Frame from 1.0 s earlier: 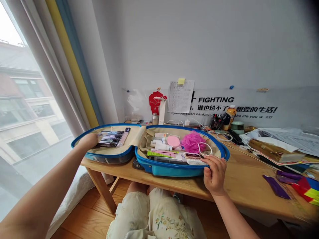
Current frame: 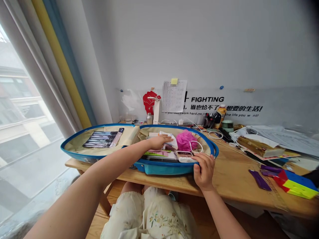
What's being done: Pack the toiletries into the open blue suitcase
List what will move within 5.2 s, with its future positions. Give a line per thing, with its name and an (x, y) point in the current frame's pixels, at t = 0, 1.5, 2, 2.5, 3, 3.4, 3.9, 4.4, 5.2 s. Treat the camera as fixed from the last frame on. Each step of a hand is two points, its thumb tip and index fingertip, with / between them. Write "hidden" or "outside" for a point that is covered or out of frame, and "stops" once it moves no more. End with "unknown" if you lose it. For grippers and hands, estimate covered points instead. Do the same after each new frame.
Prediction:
open blue suitcase: (142, 149) (142, 149) (142, 149) (142, 149) (142, 149) (140, 150) (153, 152) (168, 153) (171, 153)
white soft tissue pack: (168, 140) (196, 143) stops
multipack of dark toothbrushes: (103, 139) (112, 121) (151, 136) (152, 144) (152, 145) (152, 145) (152, 145) (152, 145) (180, 148)
left hand: (164, 146)/(173, 140) (106, 128)/(109, 123) (142, 140)/(151, 140) (136, 142)/(149, 139) (107, 154)/(109, 150) (108, 157)/(110, 157) (126, 160)/(128, 159) (144, 162)/(146, 160) (109, 160)/(110, 149)
right hand: (196, 164)/(191, 158) (196, 163)/(191, 158) (196, 164)/(191, 158) (196, 164)/(191, 158) (182, 165)/(182, 159) (173, 165)/(177, 163) (197, 172)/(201, 169) (226, 176)/(226, 170) (192, 149)/(196, 149)

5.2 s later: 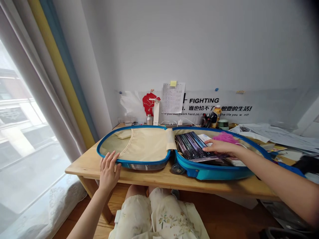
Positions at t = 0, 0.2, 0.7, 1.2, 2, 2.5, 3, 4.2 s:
white soft tissue pack: (205, 139) (205, 139) (205, 139) (205, 139) (205, 139) (205, 139) (206, 143) (114, 147)
multipack of dark toothbrushes: (193, 147) (191, 146) (176, 124) (130, 139) (129, 138) (129, 135) stops
left hand: (118, 164)/(119, 153) (118, 163)/(118, 153) (118, 157)/(122, 151) (118, 157)/(122, 148) (118, 157)/(122, 148) (118, 157)/(121, 148) (118, 157)/(121, 148) (118, 157)/(114, 145)
right hand: (201, 147)/(204, 147) (202, 145)/(204, 147) (189, 121)/(186, 121) (139, 133)/(135, 131) (135, 134)/(137, 131) (188, 132)/(192, 130) (195, 141)/(201, 135) (113, 151)/(117, 148)

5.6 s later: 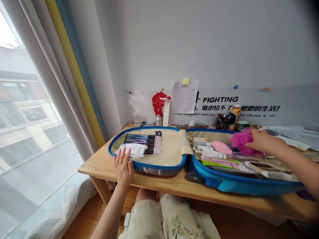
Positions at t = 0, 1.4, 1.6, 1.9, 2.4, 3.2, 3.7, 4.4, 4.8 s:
pink mesh bath loofah: (245, 141) (125, 138) stops
round pink sponge puff: (222, 148) (222, 148) (222, 148) (224, 149) (230, 147) (141, 135) (144, 135) stops
right hand: (241, 136)/(245, 129) (157, 125)/(153, 125) (187, 127)/(188, 129) (209, 138)/(212, 136) (213, 132)/(216, 129) (140, 139)/(139, 135) (156, 123)/(154, 122) (224, 152)/(226, 150) (222, 164)/(216, 159)

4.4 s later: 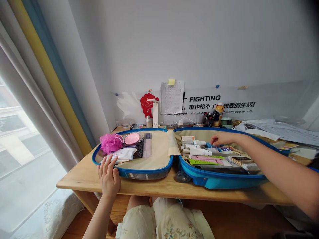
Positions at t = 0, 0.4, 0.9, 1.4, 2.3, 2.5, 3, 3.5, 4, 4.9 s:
pink sachet with green end: (205, 157) (202, 158) (201, 156) (179, 134) (147, 158) stops
green and pink sachet: (205, 162) (205, 162) (205, 162) (205, 162) (205, 162) (205, 162) (202, 162) (197, 152) (144, 156) (141, 160)
right hand: (210, 149)/(212, 147) (208, 161)/(203, 156) (211, 160)/(207, 158) (185, 138)/(183, 137) (152, 149)/(150, 148) (182, 150)/(179, 147) (212, 164)/(207, 161) (208, 154)/(204, 153) (155, 155)/(155, 155) (183, 138)/(182, 139)

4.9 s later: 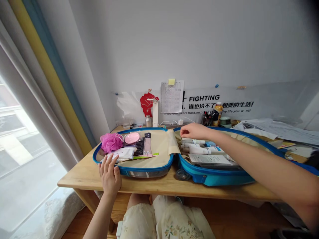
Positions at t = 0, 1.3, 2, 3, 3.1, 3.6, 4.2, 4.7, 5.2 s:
green and pink sachet: hidden (190, 137) (139, 152) (139, 156) stops
white rectangular carton: (209, 159) (209, 159) (209, 159) (209, 159) (209, 159) (209, 159) (207, 159) (207, 155) (165, 126)
right hand: (182, 136)/(182, 138) (193, 124)/(193, 128) (142, 146)/(143, 148) (147, 155)/(142, 155) (149, 148)/(144, 148) (194, 143)/(198, 142) (215, 163)/(206, 157) (215, 156)/(207, 150) (172, 128)/(171, 121)

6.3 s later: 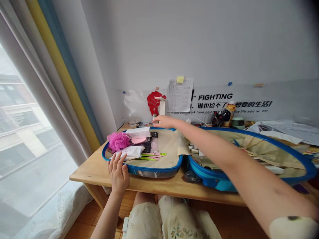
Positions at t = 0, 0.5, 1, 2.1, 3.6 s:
long black grooming device: hidden (232, 172) (234, 153) (141, 140) (142, 143)
right hand: (154, 126)/(153, 124) (236, 178)/(225, 171) (229, 152)/(223, 146) (141, 143)/(136, 135) (248, 167)/(239, 152)

